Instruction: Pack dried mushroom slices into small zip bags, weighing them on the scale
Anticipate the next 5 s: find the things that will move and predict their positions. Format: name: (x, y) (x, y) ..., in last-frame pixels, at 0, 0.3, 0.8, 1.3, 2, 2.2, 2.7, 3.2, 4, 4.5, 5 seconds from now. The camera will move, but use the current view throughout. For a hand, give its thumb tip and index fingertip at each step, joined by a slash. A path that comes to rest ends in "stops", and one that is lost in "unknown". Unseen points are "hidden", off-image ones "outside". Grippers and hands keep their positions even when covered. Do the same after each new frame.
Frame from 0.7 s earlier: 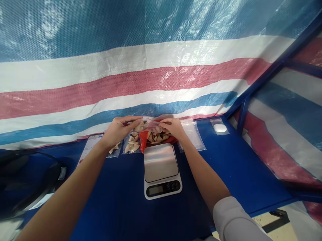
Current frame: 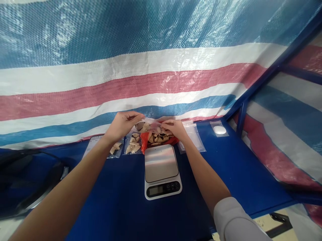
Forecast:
left hand: (145, 116)/(144, 121) (147, 118)/(145, 120) (143, 129)/(142, 130) (145, 117)/(144, 122) (144, 119)/(144, 121) (144, 125)/(142, 125) (140, 126)/(139, 128) (140, 117)/(141, 120) (141, 116)/(141, 118) (144, 119)/(143, 121) (141, 119)/(140, 120)

